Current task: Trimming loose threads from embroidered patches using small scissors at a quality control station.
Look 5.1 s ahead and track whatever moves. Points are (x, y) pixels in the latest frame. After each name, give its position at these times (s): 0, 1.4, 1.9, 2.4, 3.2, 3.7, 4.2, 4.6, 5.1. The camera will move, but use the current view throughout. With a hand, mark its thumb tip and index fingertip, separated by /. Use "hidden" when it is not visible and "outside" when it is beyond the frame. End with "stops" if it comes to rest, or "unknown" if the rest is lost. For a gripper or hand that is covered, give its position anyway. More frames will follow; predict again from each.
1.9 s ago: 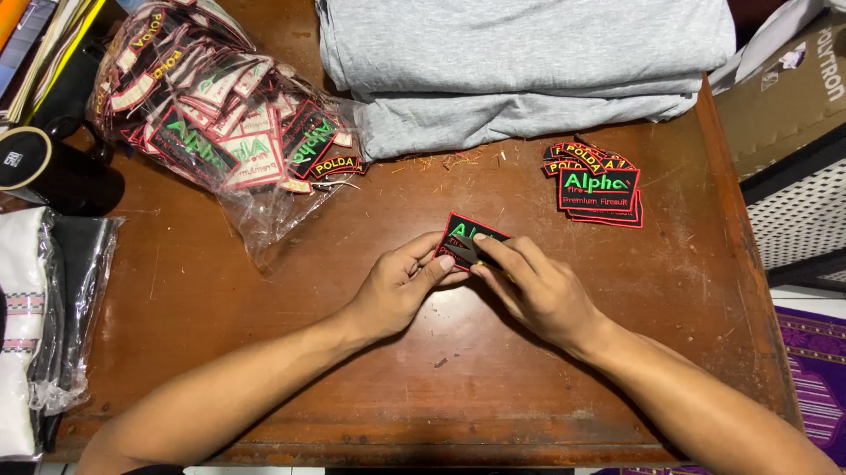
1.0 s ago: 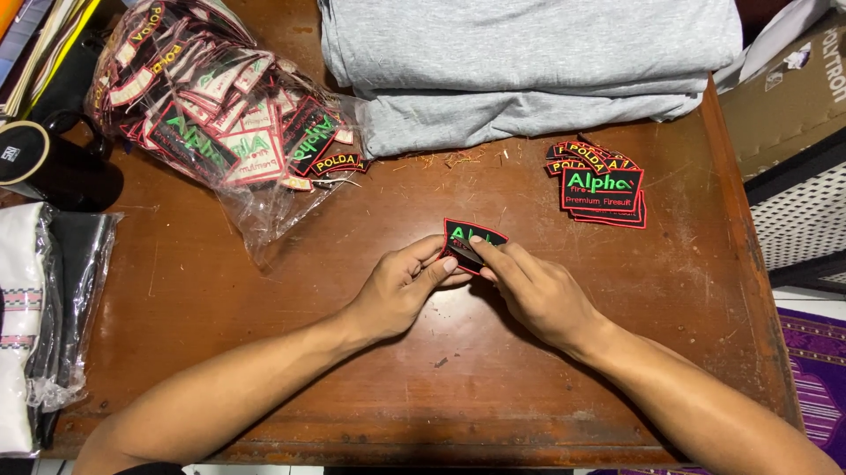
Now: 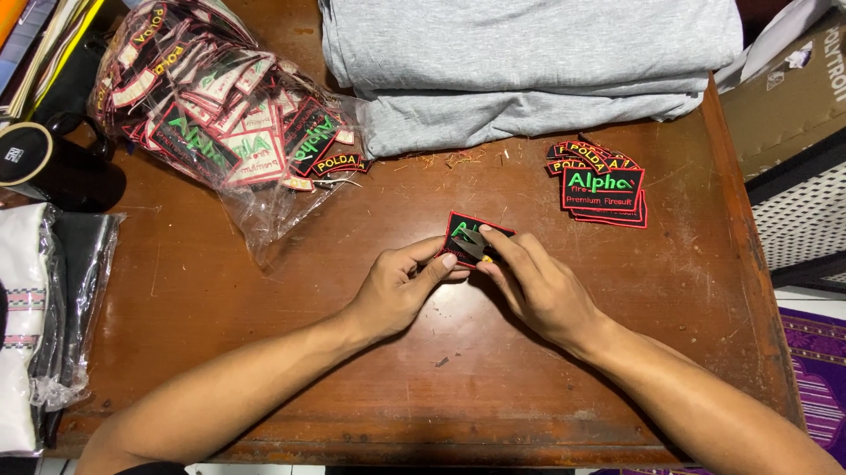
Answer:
black Alpha embroidered patch: (477, 241) (478, 240) (480, 239) (482, 237) (483, 240) (484, 240) (487, 240) (478, 224) (479, 230)
yellow-handled thread snips: (486, 256) (487, 256) (489, 252) (494, 249) (493, 249) (495, 249) (500, 235) (547, 217) (538, 223)
left hand: (456, 255)/(477, 237) (458, 257)/(475, 244) (454, 249)/(463, 245) (454, 254)/(468, 251) (455, 256)/(469, 255) (456, 257)/(470, 256) (456, 253)/(471, 252) (451, 242)/(464, 236) (449, 244)/(463, 238)
right hand: (485, 265)/(480, 232) (494, 263)/(479, 241) (491, 258)/(479, 229) (497, 255)/(482, 231) (499, 253)/(486, 237) (501, 253)/(486, 237) (509, 239)/(495, 226) (520, 219)/(512, 206) (507, 234)/(513, 237)

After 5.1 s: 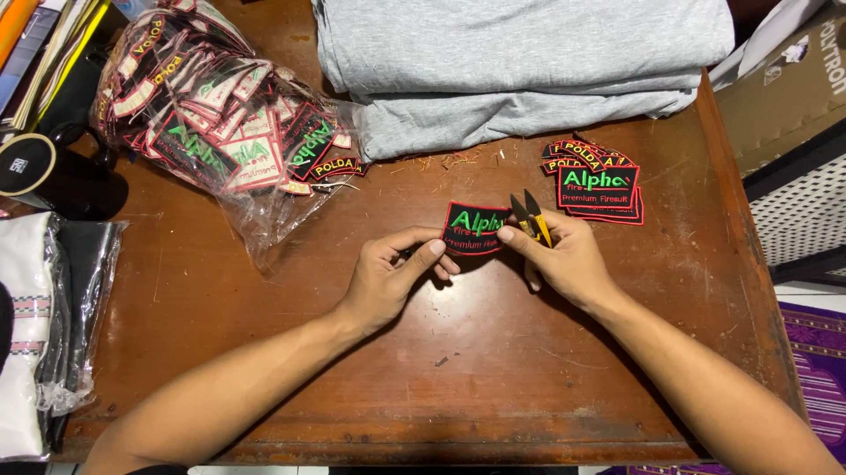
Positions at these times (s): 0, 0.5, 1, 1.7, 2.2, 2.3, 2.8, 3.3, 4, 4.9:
black Alpha embroidered patch: (475, 230) (464, 239) (463, 249) (474, 241) (444, 222) (442, 217) (441, 219) (442, 217) (442, 216) (442, 225)
yellow-handled thread snips: (533, 222) (531, 234) (528, 240) (537, 227) (536, 227) (512, 228) (478, 243) (478, 243) (479, 240) (488, 243)
left hand: (444, 244)/(458, 238) (418, 220)/(440, 232) (443, 236)/(453, 239) (447, 244)/(457, 243) (431, 239)/(428, 228) (432, 237)/(428, 221) (442, 247)/(446, 229) (436, 235)/(448, 230) (437, 236)/(455, 227) (448, 246)/(457, 241)
right hand: (503, 233)/(508, 235) (502, 241)/(509, 245) (489, 244)/(499, 250) (509, 228)/(512, 218) (532, 231)/(516, 197) (514, 242)/(507, 202) (488, 259)/(476, 231) (488, 256)/(475, 232) (481, 254)/(473, 222) (494, 255)/(475, 236)

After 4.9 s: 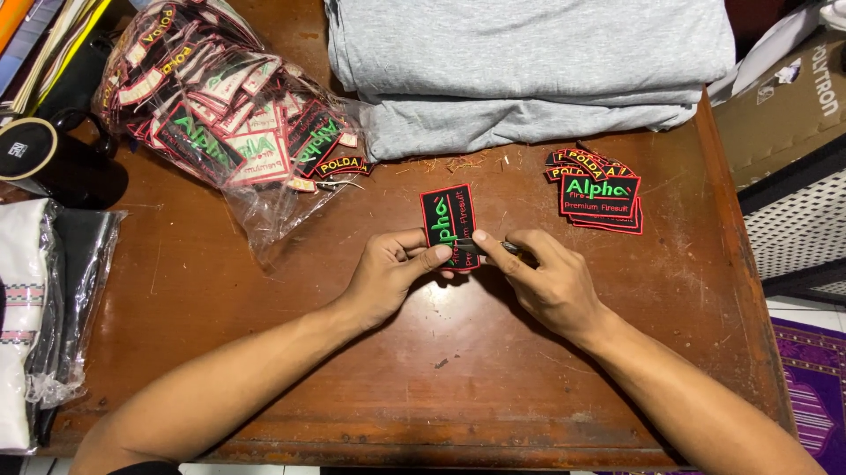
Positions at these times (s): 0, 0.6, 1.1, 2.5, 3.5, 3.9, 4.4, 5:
black Alpha embroidered patch: (449, 227) (451, 231) (449, 226) (452, 229) (464, 238) (477, 266) (458, 243) (450, 237)
yellow-handled thread snips: (494, 247) (497, 250) (496, 250) (494, 250) (550, 206) (544, 233) (536, 253) (512, 247)
left hand: (455, 248)/(463, 244) (456, 249)/(465, 250) (447, 240)/(461, 240) (447, 246)/(461, 245) (454, 247)/(460, 246) (469, 274)/(472, 272) (441, 232)/(440, 214) (452, 243)/(446, 225)
right hand: (500, 258)/(482, 239) (501, 263)/(480, 244) (503, 261)/(481, 241) (498, 265)/(479, 243) (558, 203)/(529, 184) (508, 236)/(503, 234) (496, 251)/(498, 243) (491, 256)/(500, 214)

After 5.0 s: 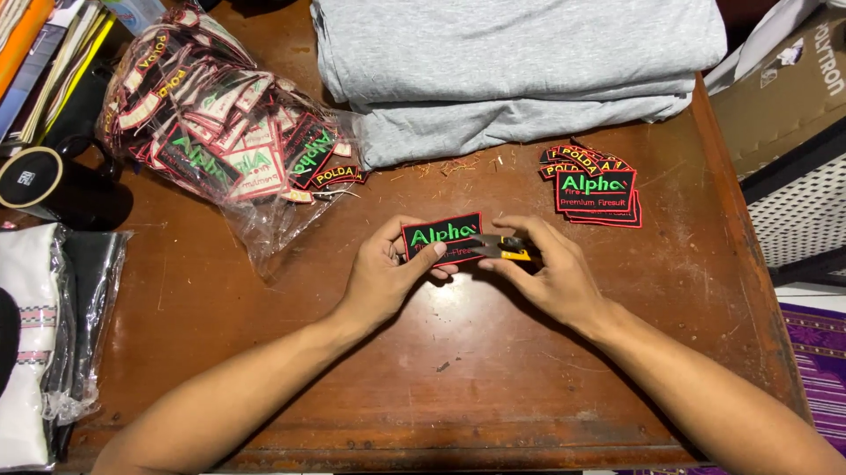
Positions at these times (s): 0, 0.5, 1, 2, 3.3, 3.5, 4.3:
black Alpha embroidered patch: (443, 241) (444, 244) (443, 245) (443, 244) (445, 242) (450, 247) (505, 205)
yellow-handled thread snips: (505, 248) (494, 254) (499, 253) (499, 257) (520, 226) (524, 234) (572, 213)
left hand: (445, 247)/(439, 230) (440, 248)/(435, 230) (443, 250)/(439, 234) (444, 253)/(441, 237) (418, 230)/(441, 231) (442, 248)/(445, 233) (436, 250)/(440, 232)
right hand: (485, 258)/(491, 216) (493, 265)/(478, 243) (500, 267)/(479, 251) (502, 268)/(477, 256) (523, 233)/(515, 178) (509, 244)/(510, 193) (545, 211)/(542, 199)

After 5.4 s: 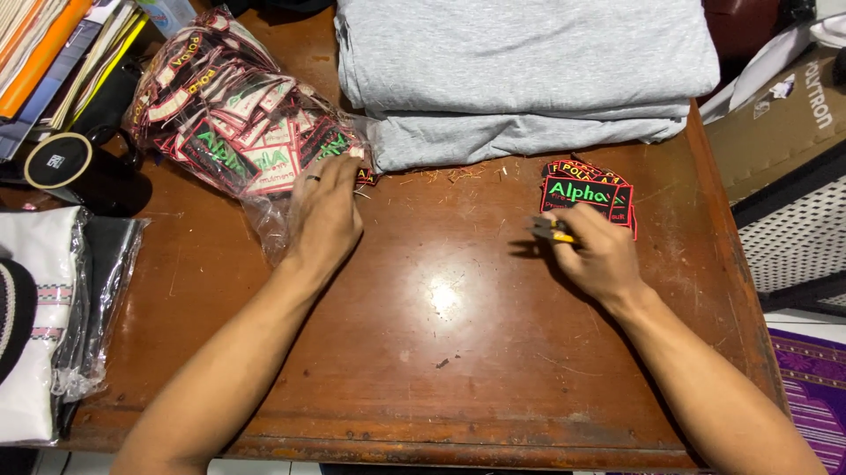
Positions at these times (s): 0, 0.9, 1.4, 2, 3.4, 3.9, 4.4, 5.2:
yellow-handled thread snips: (554, 232) (579, 238) (507, 243) (515, 236) (531, 226) (499, 253) (515, 236) (509, 246)
curved POLDA patch: (360, 174) (444, 227) (453, 252) (460, 247) (468, 264) (457, 261) (459, 244) (460, 250)
left hand: (343, 192)/(360, 161) (436, 238)/(448, 227) (452, 265)/(466, 224) (447, 250)/(453, 238) (447, 258)/(453, 233) (450, 256)/(456, 239) (440, 245)/(444, 237) (450, 248)/(451, 231)
right hand: (549, 221)/(546, 220) (563, 221)/(557, 198) (475, 252)/(480, 214) (472, 243)/(474, 234) (489, 225)/(493, 223) (453, 260)/(456, 253) (472, 237)/(472, 228) (471, 245)/(469, 245)

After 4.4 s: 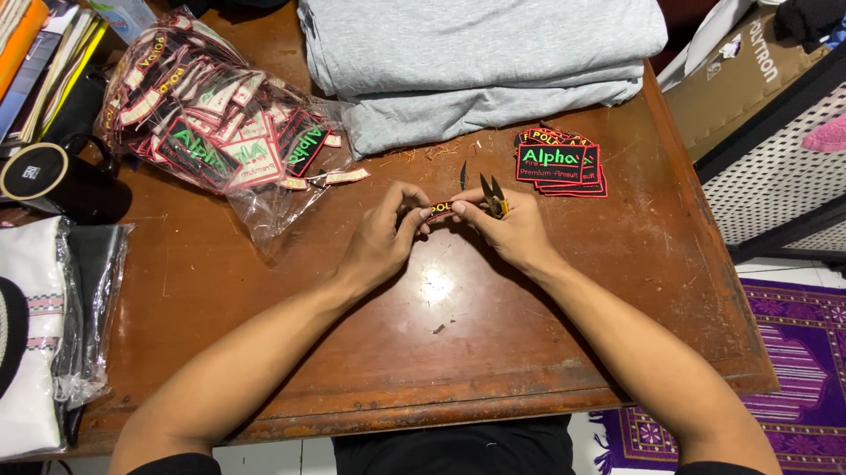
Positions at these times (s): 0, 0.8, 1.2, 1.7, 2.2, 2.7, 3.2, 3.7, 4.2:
left hand: (425, 214)/(427, 206) (435, 216)/(434, 199) (429, 215)/(441, 200) (409, 194)/(416, 182) (432, 218)/(438, 211) (432, 205)/(438, 211) (437, 197)/(441, 197) (453, 210)/(455, 203) (432, 194)/(442, 186)
right hand: (454, 204)/(454, 197) (454, 212)/(452, 212) (455, 215)/(453, 195) (462, 204)/(458, 192) (453, 218)/(447, 207) (455, 222)/(450, 212) (469, 206)/(463, 195) (464, 213)/(458, 202) (474, 218)/(470, 190)

